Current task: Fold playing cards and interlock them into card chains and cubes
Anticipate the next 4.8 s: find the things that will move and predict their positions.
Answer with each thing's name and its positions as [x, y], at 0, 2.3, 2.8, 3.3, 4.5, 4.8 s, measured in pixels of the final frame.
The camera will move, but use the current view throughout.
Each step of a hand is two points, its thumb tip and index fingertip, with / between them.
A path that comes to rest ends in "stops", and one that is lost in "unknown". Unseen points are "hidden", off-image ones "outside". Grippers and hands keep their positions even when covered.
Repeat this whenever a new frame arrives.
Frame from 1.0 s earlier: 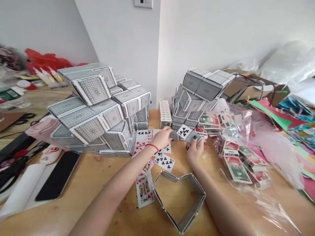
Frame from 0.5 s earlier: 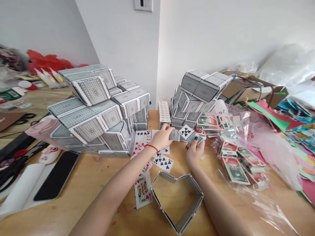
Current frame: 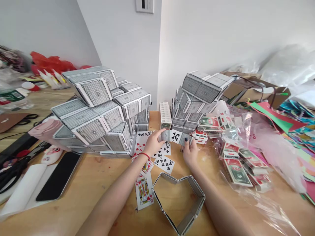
interlocked folded card chain: [182, 138] [177, 143] [176, 142] [176, 142] [169, 147] [169, 147]
folded gray-backed card: [165, 136] [165, 143] [165, 142] [166, 142] [163, 144] [163, 144]
left hand: [164, 142]/[165, 130] [164, 149]/[166, 137] [164, 148]/[166, 137] [165, 148]/[167, 137] [160, 137]/[161, 140] [159, 137]/[161, 140]
right hand: [186, 140]/[186, 142] [180, 140]/[180, 143] unknown

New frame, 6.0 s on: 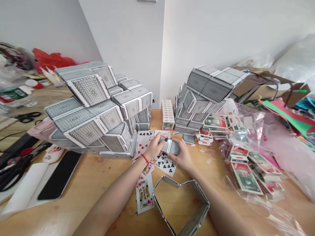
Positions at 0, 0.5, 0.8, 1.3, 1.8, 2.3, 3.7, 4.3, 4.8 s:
interlocked folded card chain: [171, 147] [170, 142] [170, 143] [170, 143] [171, 143] [171, 146] [170, 147] [171, 143] [170, 140]
left hand: [166, 141]/[166, 140] [166, 142]/[164, 135] [167, 144]/[164, 135] [160, 138]/[166, 133] [162, 137]/[166, 136] [164, 138]/[163, 139] [164, 138]/[164, 141] [165, 147]/[167, 134] [162, 143]/[166, 141]
right hand: [168, 153]/[171, 140] [173, 148]/[178, 135] [172, 150]/[177, 139] [172, 149]/[178, 138] [172, 151]/[178, 140] [170, 154]/[173, 142] [169, 156]/[173, 145] [174, 150]/[179, 139] [181, 144]/[179, 139]

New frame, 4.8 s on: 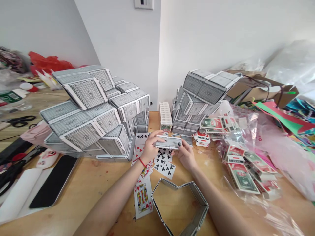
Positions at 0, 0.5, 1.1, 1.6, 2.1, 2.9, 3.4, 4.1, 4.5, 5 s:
interlocked folded card chain: [168, 142] [169, 145] [165, 138] [156, 137] [156, 139] [157, 142] [157, 142] [157, 143] [159, 145] [163, 147]
ten of clubs card: [163, 155] [163, 155] [163, 155] [164, 155] [165, 151] [173, 142] [174, 140] [173, 141] [171, 144] [172, 145]
left hand: [160, 145]/[164, 143] [165, 144]/[165, 138] [161, 139]/[159, 133] [155, 135]/[153, 127] unknown
right hand: [179, 146]/[177, 141] [174, 146]/[174, 144] [166, 156]/[168, 146] [167, 154]/[168, 145] [176, 145]/[177, 147] [178, 143]/[179, 146] [179, 142]/[181, 145] [179, 143]/[180, 145] [177, 145]/[178, 148] [176, 144]/[176, 147]

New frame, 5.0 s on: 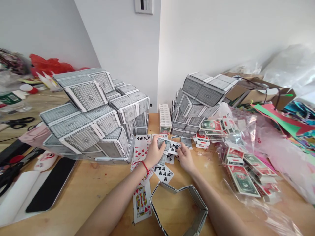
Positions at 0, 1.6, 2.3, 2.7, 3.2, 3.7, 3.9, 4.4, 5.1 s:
interlocked folded card chain: [163, 149] [159, 145] [160, 146] [160, 146] [164, 149] [166, 149] [162, 143] [160, 139] [160, 142]
ten of clubs card: [172, 147] [168, 140] [169, 142] [169, 142] [169, 145] hidden hidden hidden hidden
folded gray-backed card: [187, 142] hidden [181, 146] [180, 146] [177, 147] [176, 147] [170, 138] [167, 134] [168, 138]
seven of clubs card: [170, 159] [170, 159] [170, 159] [170, 159] [170, 159] [170, 159] [170, 159] [168, 158] [183, 141]
left hand: [164, 144]/[162, 138] [155, 139]/[155, 133] [157, 139]/[157, 135] [157, 140]/[158, 135] [161, 143]/[163, 138] [167, 146]/[164, 138] [161, 140]/[157, 133] [158, 138]/[154, 131] [159, 140]/[155, 130]

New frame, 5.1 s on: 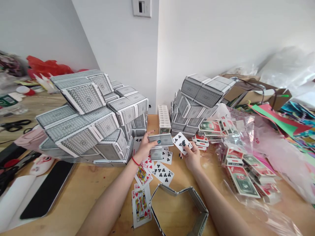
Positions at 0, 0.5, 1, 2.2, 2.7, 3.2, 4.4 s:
interlocked folded card chain: [159, 144] [159, 143] [159, 143] [159, 145] [159, 147] [159, 147] [163, 151]
folded gray-backed card: [167, 140] [166, 140] [167, 140] [167, 142] [167, 146] [167, 146] [170, 149]
seven of clubs card: [182, 143] [181, 143] [183, 142] [180, 145] [180, 149] hidden [178, 152]
left hand: [158, 142]/[154, 131] [158, 142]/[155, 132] [158, 143]/[156, 132] [159, 143]/[157, 134] [159, 145]/[158, 136] [159, 145]/[158, 137] [163, 148]/[162, 140]

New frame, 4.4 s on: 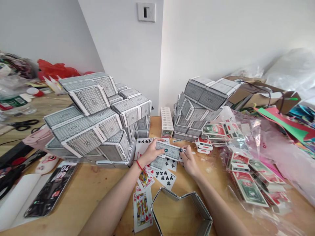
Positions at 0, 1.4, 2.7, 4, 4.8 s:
interlocked folded card chain: [165, 153] [168, 146] stops
left hand: [165, 151]/[165, 142] [157, 148]/[156, 132] [166, 150]/[161, 140] stops

